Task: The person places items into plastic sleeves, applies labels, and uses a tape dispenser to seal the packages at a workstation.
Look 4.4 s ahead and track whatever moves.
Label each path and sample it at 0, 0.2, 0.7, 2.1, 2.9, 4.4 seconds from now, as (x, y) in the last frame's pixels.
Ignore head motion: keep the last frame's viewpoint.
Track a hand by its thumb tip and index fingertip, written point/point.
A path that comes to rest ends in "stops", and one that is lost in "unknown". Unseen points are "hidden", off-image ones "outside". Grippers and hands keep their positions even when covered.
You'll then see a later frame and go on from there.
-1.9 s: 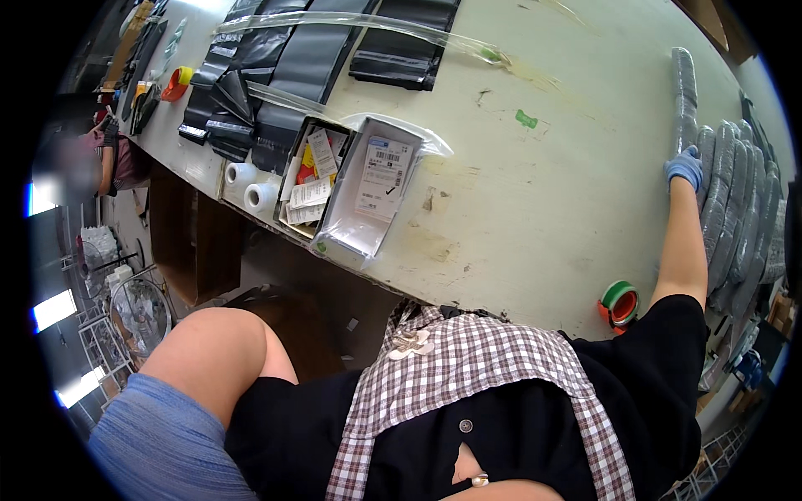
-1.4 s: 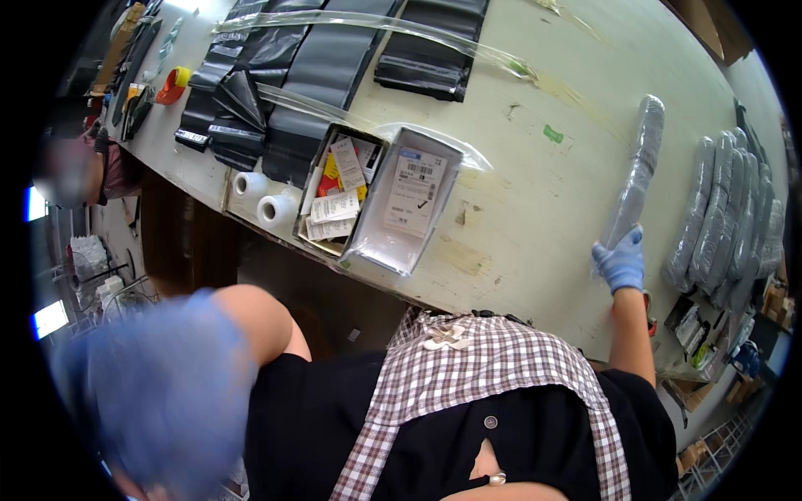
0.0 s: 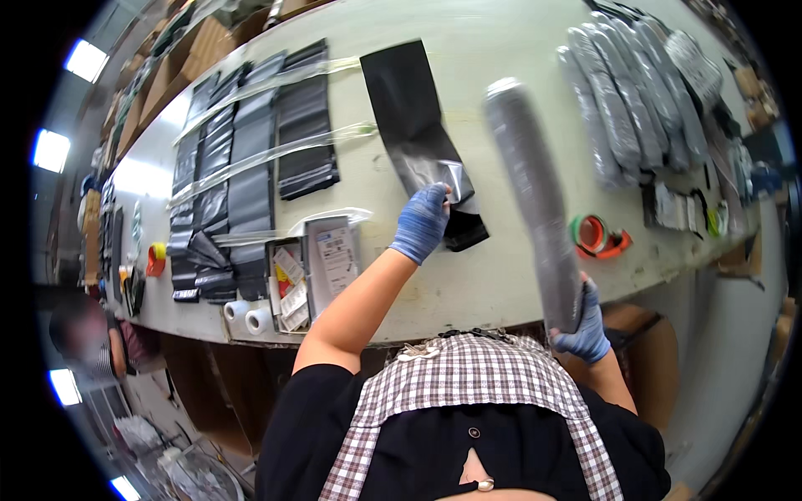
gray plastic-wrapped roll: (541, 200) (508, 285) (507, 271) (495, 269) (493, 268) hidden
dark gray plastic mailer sleeve: (417, 135) (439, 152) (461, 137) (467, 164) (469, 171) (476, 166)
small white card: hidden hidden hidden hidden (663, 209) (495, 270)
left hand: (444, 199)/(445, 192) (460, 201)/(463, 197) (449, 206)/(436, 193) (479, 257)/(457, 236) (472, 253)/(457, 232) (480, 253)/(479, 241)
right hand: (556, 335)/(578, 271) (537, 372)/(552, 331) (521, 356)/(535, 302) (660, 211)/(669, 214) (670, 200)/(674, 208) (499, 269)/(499, 267)

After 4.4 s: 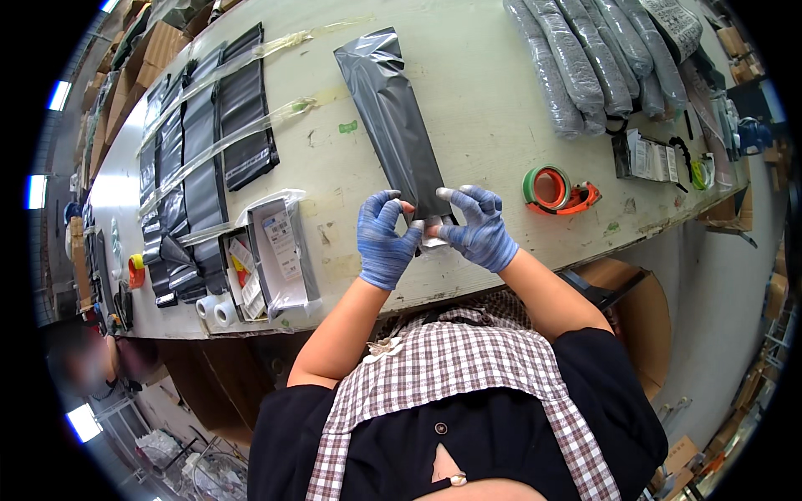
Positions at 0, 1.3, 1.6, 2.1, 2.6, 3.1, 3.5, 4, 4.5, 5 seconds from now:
dark gray plastic mailer sleeve: (395, 129) (383, 97) (383, 97) (386, 143) (396, 168) (388, 169) (420, 217) (427, 221) (440, 216) (425, 215)
left hand: (414, 221)/(408, 209) (405, 265)/(403, 261) (407, 195)/(389, 184) (400, 255)/(399, 252) (397, 286)/(399, 276) (409, 263)/(414, 260) (417, 315)/(408, 314) (422, 314)/(402, 310) (434, 310)/(434, 311) (303, 267)/(292, 251)
right hand: (440, 236)/(437, 233) (430, 244)/(419, 218) (431, 201)/(426, 184) (402, 253)/(400, 241) (530, 291)/(535, 286) (452, 248)/(443, 243) (467, 300)/(467, 298) (456, 306)/(456, 307) (471, 293)/(458, 298) (493, 271)/(495, 264)

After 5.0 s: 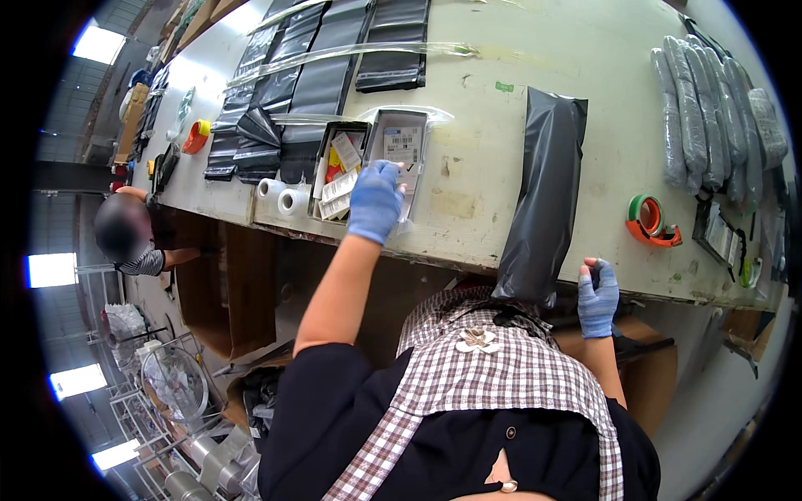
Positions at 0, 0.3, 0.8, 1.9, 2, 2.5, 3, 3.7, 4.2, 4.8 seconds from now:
dark gray plastic mailer sleeve: (548, 194) (548, 194) (548, 194) (548, 194) (548, 194) (548, 194) (548, 194) (542, 186) (540, 205) (544, 216)
orange tape dispenser: (650, 223) (650, 223) (650, 223) (650, 223) (650, 223) (650, 223) (650, 223) (650, 223) (641, 228) (590, 323)
white shipping label: (401, 148) (399, 151) (456, 170) (552, 226) (546, 229) (510, 243) (619, 164) (551, 180) (556, 192) (558, 212)
left hand: (408, 188)/(406, 168) (404, 188)/(402, 178) (436, 208)/(438, 199) (513, 268)/(506, 265) (511, 272)/(507, 267) (513, 283)/(510, 277) (363, 295)/(357, 293) (499, 275)/(498, 252) (523, 295)/(503, 270) (547, 324)/(544, 323)
right hand: (581, 268)/(583, 263) (561, 260)/(565, 251) (521, 236)/(514, 216) (544, 237)/(547, 213) (538, 240)/(543, 213) (531, 275)/(526, 263) (603, 186)/(607, 188) (510, 237)/(519, 201) (634, 249)/(643, 238) (629, 324)/(613, 303)

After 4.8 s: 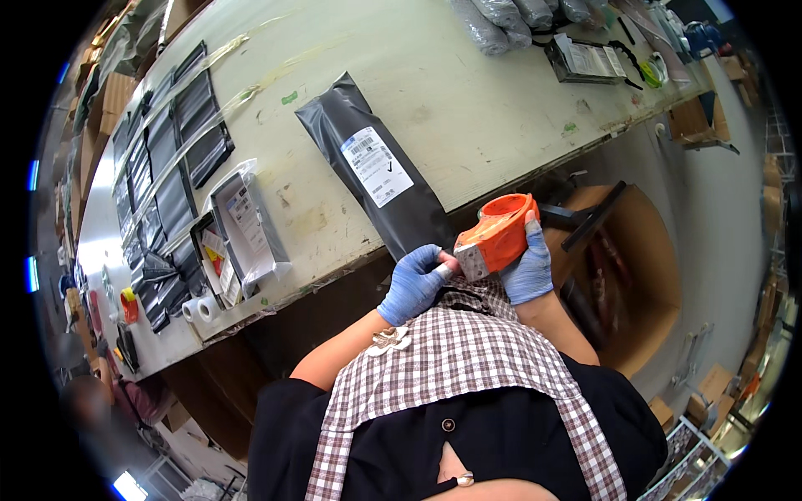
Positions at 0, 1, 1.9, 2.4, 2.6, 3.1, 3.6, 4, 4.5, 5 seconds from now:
dark gray plastic mailer sleeve: (382, 175) (409, 195) (410, 180) (273, 122) outside hidden hidden hidden hidden hidden
orange tape dispenser: (497, 235) (502, 229) (515, 102) (493, 97) stops
white shipping label: (377, 167) (387, 164) (382, 171) (356, 151) hidden hidden hidden hidden hidden hidden
gray plastic-wrapped roll: outside outside outside outside outside outside (391, 49) (377, 69) (426, 79) (428, 191)
dark gray plastic mailer sleeve: (200, 115) (200, 115) (200, 115) (200, 115) (200, 115) (200, 115) (206, 117) (211, 122) (275, 35) (347, 67)
left hand: (455, 265)/(452, 266) (412, 242)/(445, 223) (436, 238)/(454, 211) (403, 229)/(420, 220) (243, 126)/(220, 89) (325, 187)/(316, 152) (208, 160)/(201, 148) (188, 135)/(185, 136) (251, 71)/(243, 67) (355, 121)/(354, 118)
right hand: (538, 209)/(511, 200) (522, 222)/(502, 209) (487, 128)/(498, 103) (426, 263)/(419, 234) (290, 45)/(304, 33) (484, 7)/outside (416, 84)/(423, 61) (413, 124)/(417, 83) (444, 143)/(452, 108) (492, 264)/(480, 208)

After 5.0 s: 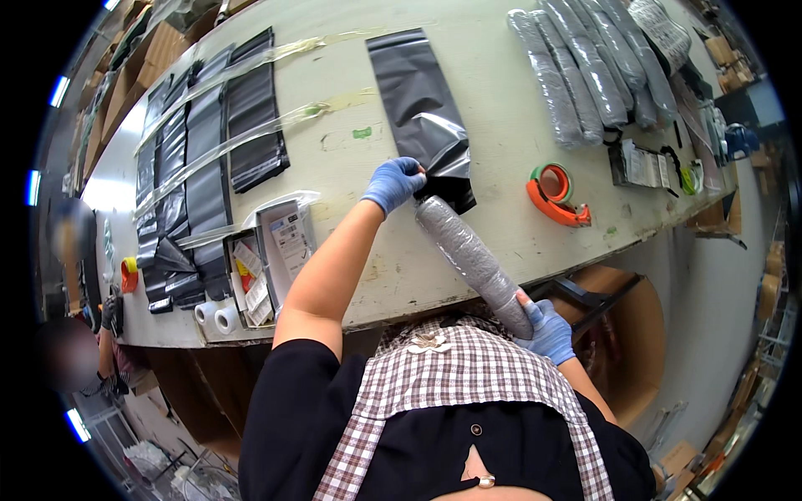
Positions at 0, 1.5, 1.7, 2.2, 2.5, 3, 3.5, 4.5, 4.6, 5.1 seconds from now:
gray plastic-wrapped roll: (474, 263) (470, 271) (462, 273) (436, 260) (442, 254) (440, 251) hidden hidden hidden hidden
dark gray plastic mailer sleeve: (424, 115) (418, 162) (414, 147) (374, 149) (388, 140) (385, 140) (370, 149) (376, 194) (379, 192) (394, 210)
small white card: hidden (632, 161) (632, 161) (633, 152) (462, 251) hidden hidden hidden hidden hidden
left hand: (421, 177)/(421, 174) (412, 247)/(406, 228) (441, 247)/(402, 217) (404, 235)/(373, 216) (398, 236)/(394, 210) (410, 229)/(395, 203) (400, 256)/(400, 255) (372, 289)/(378, 267) (379, 280)/(389, 267) (409, 303)/(403, 301)
right hand: (515, 340)/(519, 291) (487, 236)/(490, 238) (615, 173)/(623, 173) (631, 163)/(634, 163) (477, 251)/(477, 247) (441, 250)/(439, 217) (422, 262)/(411, 238) (523, 284)/(512, 264) (470, 266)/(457, 257) (461, 280)/(469, 279)

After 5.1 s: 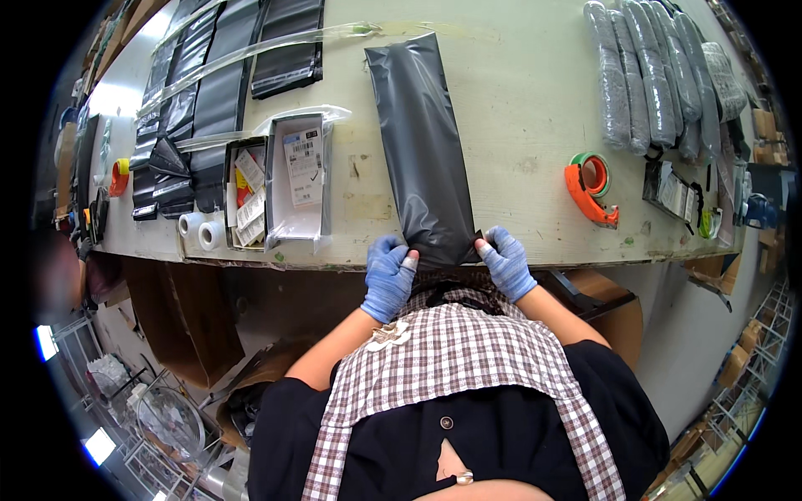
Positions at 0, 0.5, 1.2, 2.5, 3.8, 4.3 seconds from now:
dark gray plastic mailer sleeve: (425, 150) (435, 163) (417, 155) (395, 139) stops
white shipping label: (303, 167) (303, 167) (303, 167) (439, 186) (439, 228) (432, 136)
white label backing paper: hidden hidden hidden hidden (420, 245) (326, 296)
left hand: (415, 254)/(408, 250) (408, 267)/(413, 258) (316, 191)/(310, 163) (394, 249)/(394, 234) (393, 269)/(387, 266) (326, 304)/(321, 302)
right hand: (475, 242)/(483, 244) (478, 254)/(489, 243) (440, 263)/(440, 223) (426, 190)/(426, 170) (485, 199)/(472, 204) (422, 198)/(424, 181)

